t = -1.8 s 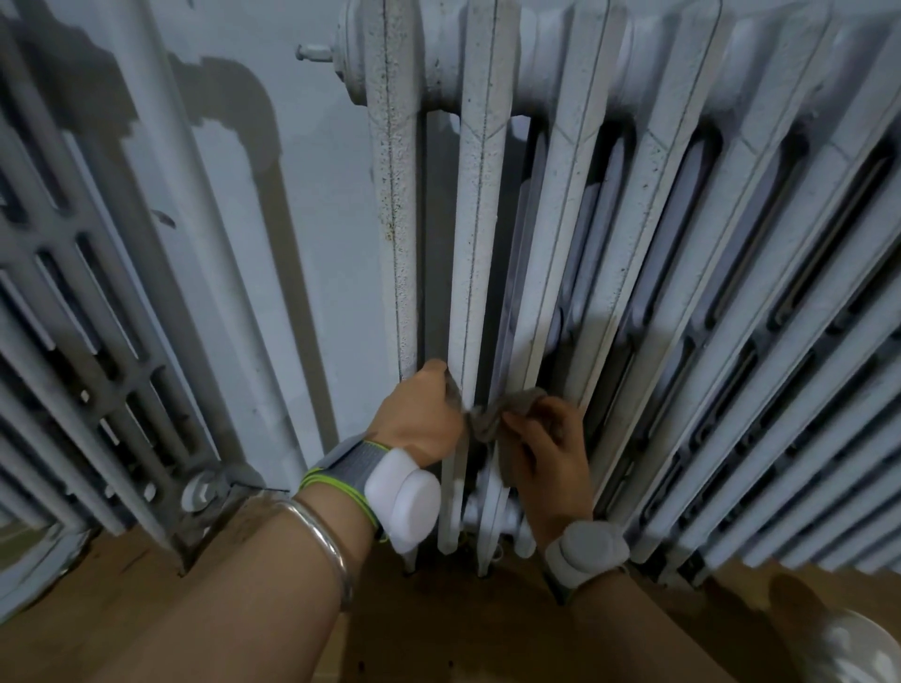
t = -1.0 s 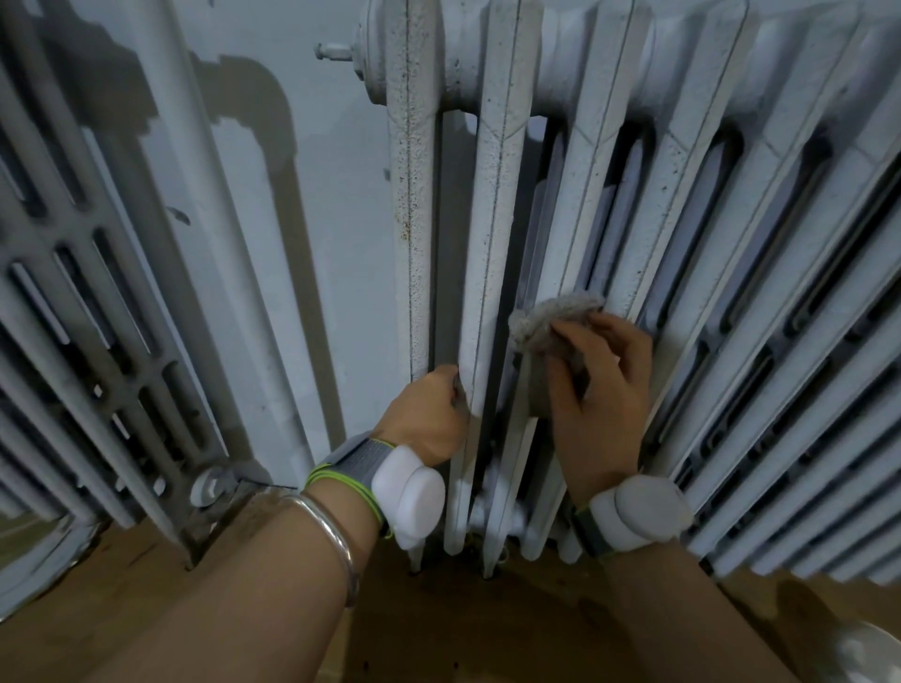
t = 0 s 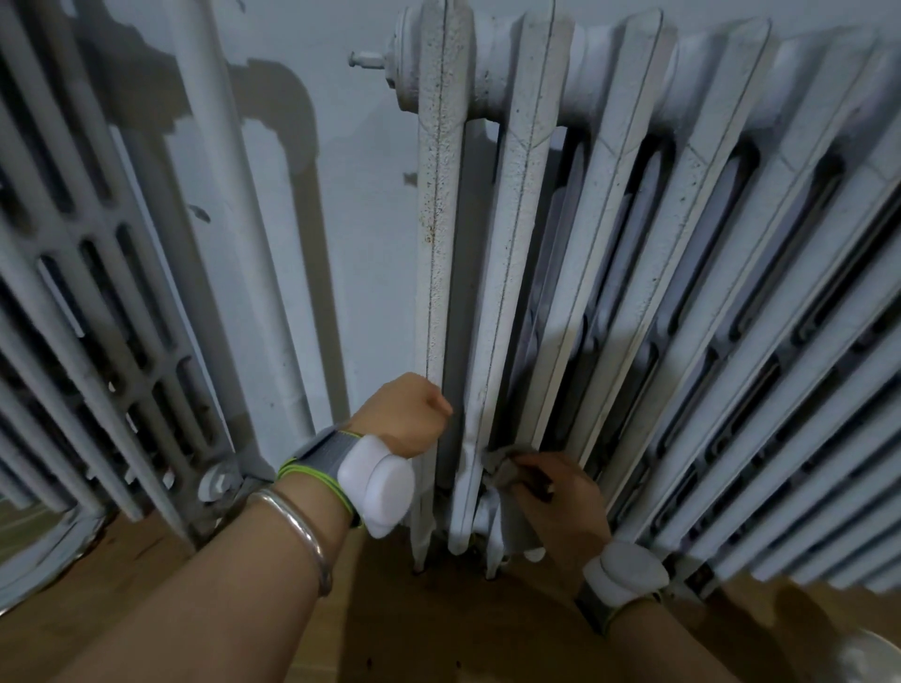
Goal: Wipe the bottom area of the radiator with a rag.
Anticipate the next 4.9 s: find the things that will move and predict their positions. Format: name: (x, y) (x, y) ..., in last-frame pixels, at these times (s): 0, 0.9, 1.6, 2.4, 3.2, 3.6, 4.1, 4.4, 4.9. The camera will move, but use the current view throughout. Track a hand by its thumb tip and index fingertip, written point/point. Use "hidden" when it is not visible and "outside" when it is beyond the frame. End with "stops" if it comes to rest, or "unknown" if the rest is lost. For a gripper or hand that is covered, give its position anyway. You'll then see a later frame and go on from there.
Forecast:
gray rag: (507, 472) (480, 388) (471, 468) (469, 439) (429, 311) (429, 409) (425, 456) (423, 425) (417, 530)
left hand: (436, 415)/(453, 414) (400, 400)/(420, 385) (402, 392)/(419, 389) (396, 402)/(428, 376) (357, 395)/(373, 380) (353, 391)/(369, 374) (363, 384)/(379, 371) (389, 346)/(403, 331) (424, 370)/(428, 355)
right hand: (518, 480)/(513, 458) (486, 414)/(487, 386) (474, 482)/(474, 465) (471, 460)/(473, 441) (436, 337)/(444, 310) (426, 426)/(436, 402) (417, 469)/(429, 449) (415, 439)/(429, 420) (417, 533)/(432, 511)

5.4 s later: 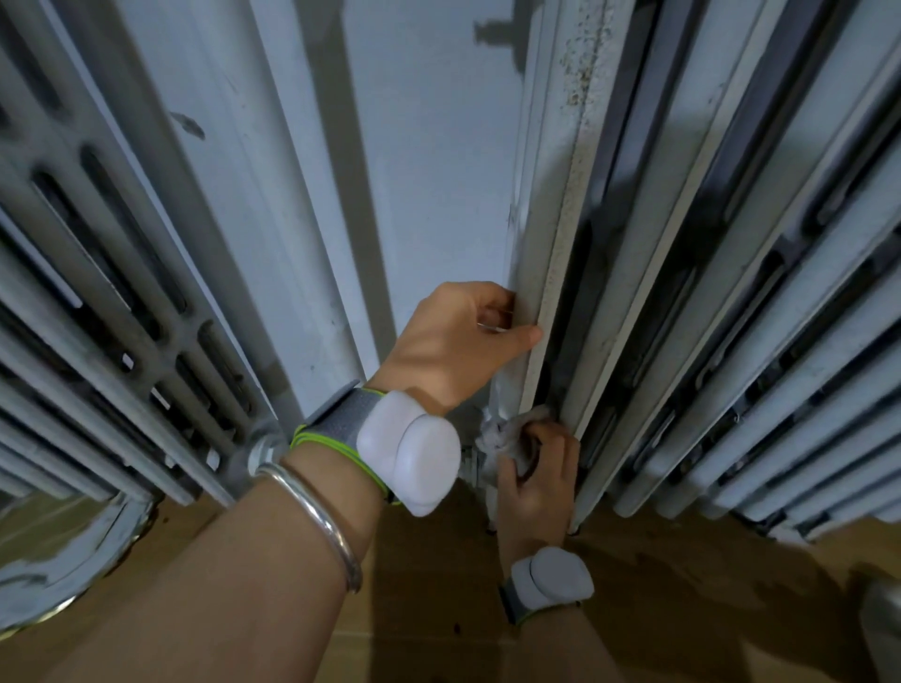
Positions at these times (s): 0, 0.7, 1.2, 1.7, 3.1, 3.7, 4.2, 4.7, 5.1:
gray rag: (511, 435) (547, 472) (552, 420) (562, 521) (538, 451) (575, 498) (638, 419) (601, 500) (594, 509)
left hand: (538, 327)/(528, 315) (544, 334)/(526, 332) (544, 333)/(516, 335) (545, 332)/(519, 334) (549, 339)/(515, 372) (590, 372)/(563, 353) (614, 353)/(580, 365) stops
right hand: (512, 448)/(525, 424) (535, 485)/(554, 464) (569, 420)/(583, 405) (559, 527)/(572, 509) (549, 463)/(549, 447) (582, 514)/(590, 497) (641, 430)/(651, 419) (593, 510)/(606, 491) (598, 509)/(597, 500)

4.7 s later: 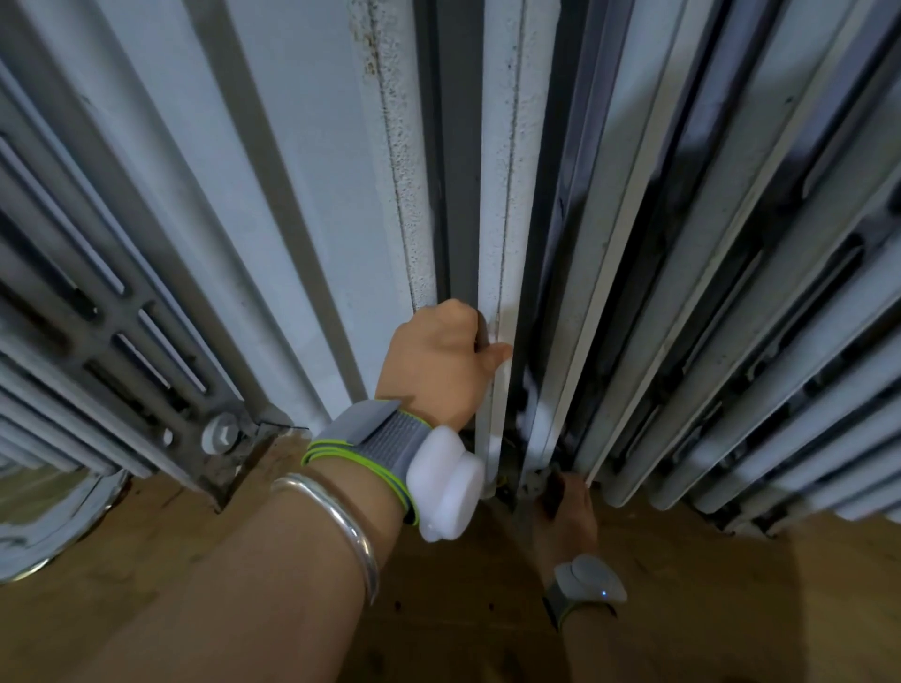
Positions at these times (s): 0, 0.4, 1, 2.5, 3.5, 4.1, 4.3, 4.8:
gray rag: (539, 486) (534, 495) (548, 426) (603, 423) (592, 482) (634, 390) (614, 419) (591, 482)
left hand: (510, 334)/(474, 356) (511, 335)/(474, 355) (513, 336)/(478, 354) (572, 367)/(539, 371) (571, 362)/(539, 370) (570, 362)/(551, 366) (560, 355)/(537, 362) (620, 387)/(581, 403)
right hand: (529, 496)/(546, 478) (536, 495)/(538, 487) (562, 421)/(578, 408) (594, 438)/(617, 413) (597, 485)/(592, 477) (637, 413)/(638, 394) (627, 427)/(624, 408) (581, 490)/(585, 478)

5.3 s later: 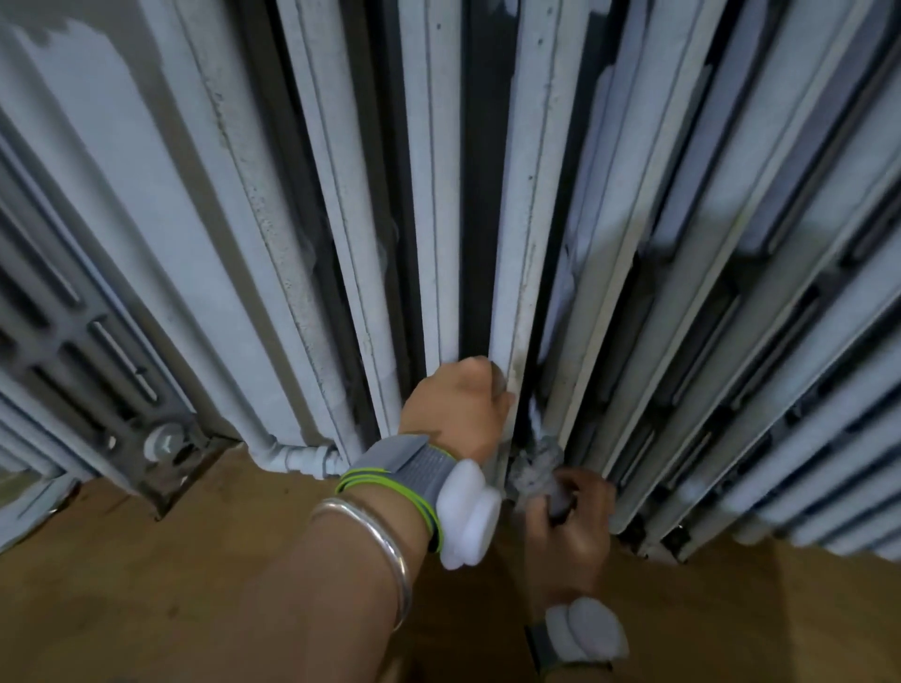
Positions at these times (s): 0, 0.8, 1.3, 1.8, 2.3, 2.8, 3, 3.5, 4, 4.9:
gray rag: (538, 476) (544, 480) (537, 524) (543, 469) (559, 429) (538, 488) (540, 504) (602, 489) (612, 442) (573, 517)
left hand: (513, 388)/(496, 392) (513, 374)/(499, 386) (512, 376)/(500, 388) (507, 387)/(492, 395) (499, 400)/(502, 396) (532, 396)/(527, 388) (544, 398)/(539, 380) (569, 396)/(558, 391) (569, 394)/(556, 388) (576, 394)/(557, 389)
right hand: (545, 483)/(553, 471) (544, 480)/(553, 471) (536, 530)/(533, 525) (555, 465)/(563, 456) (556, 436)/(570, 422) (532, 493)/(539, 488) (531, 510)/(540, 502) (594, 500)/(615, 486) (602, 453)/(623, 437) (582, 519)/(579, 519)

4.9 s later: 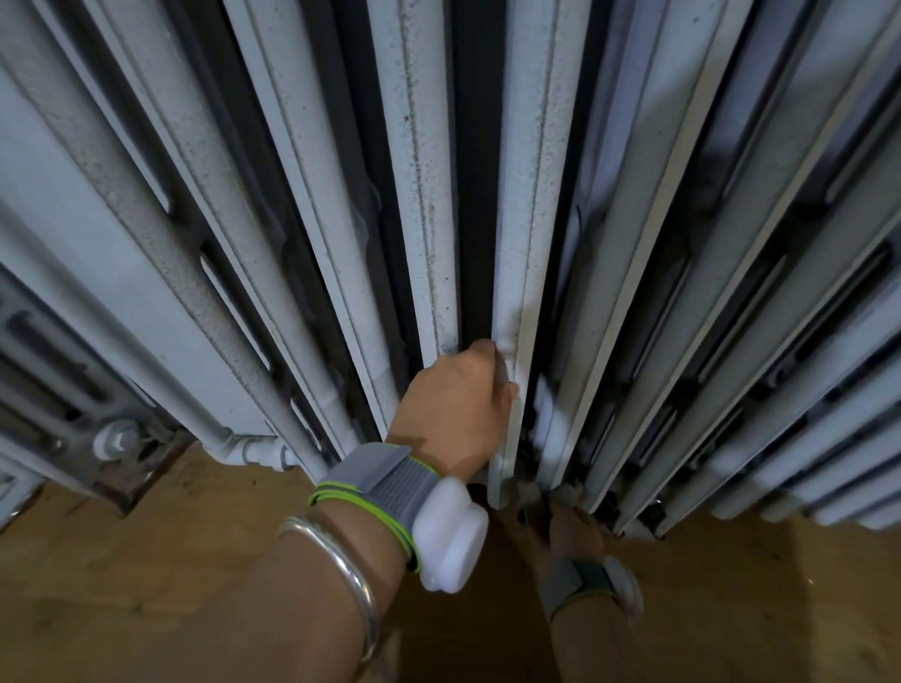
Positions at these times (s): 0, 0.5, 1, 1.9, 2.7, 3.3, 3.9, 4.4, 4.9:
gray rag: (541, 500) (565, 450) (562, 454) (626, 450) (600, 479) (591, 503) (655, 451) (617, 463) (608, 506)
left hand: (516, 377)/(498, 372) (492, 367)/(487, 379) (506, 387)/(496, 403) (571, 389)/(554, 362) (591, 387)/(568, 388) (580, 391)/(566, 385) (563, 398)/(566, 392) (558, 399)/(567, 398) (566, 387)/(569, 396)
right hand: (548, 502)/(547, 502) (585, 439)/(587, 434) (566, 445)/(567, 432) (620, 471)/(643, 449) (590, 489)/(612, 471) (595, 507)/(592, 508) (678, 441)/(689, 420) (629, 470)/(627, 448) (608, 509)/(618, 485)

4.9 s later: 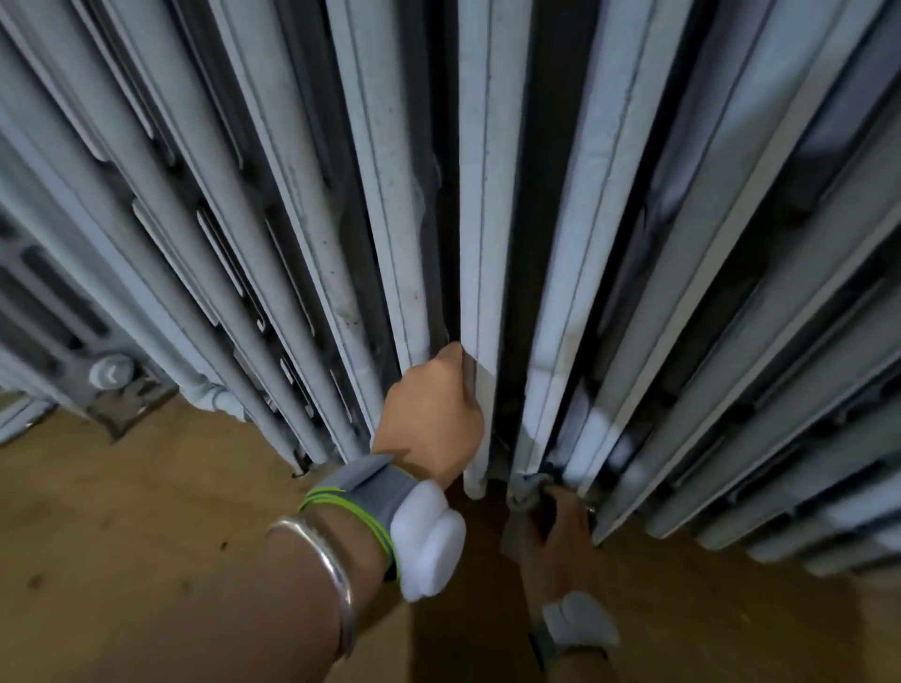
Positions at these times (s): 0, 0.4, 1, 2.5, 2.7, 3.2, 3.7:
gray rag: (525, 500) (612, 443) (577, 477) (611, 437) (598, 440) (560, 509) (627, 491)
left hand: (458, 367)/(465, 376) (487, 416)/(480, 429) (550, 414)/(533, 416) (526, 421)/(532, 421) (524, 432)/(531, 411) (515, 421)/(521, 407) (591, 423)/(594, 401)
right hand: (523, 502)/(541, 481) (616, 444)/(632, 428) (568, 483)/(585, 474) (612, 438)/(630, 423) (602, 450)/(611, 429) (562, 509)/(573, 497) (627, 498)/(639, 485)

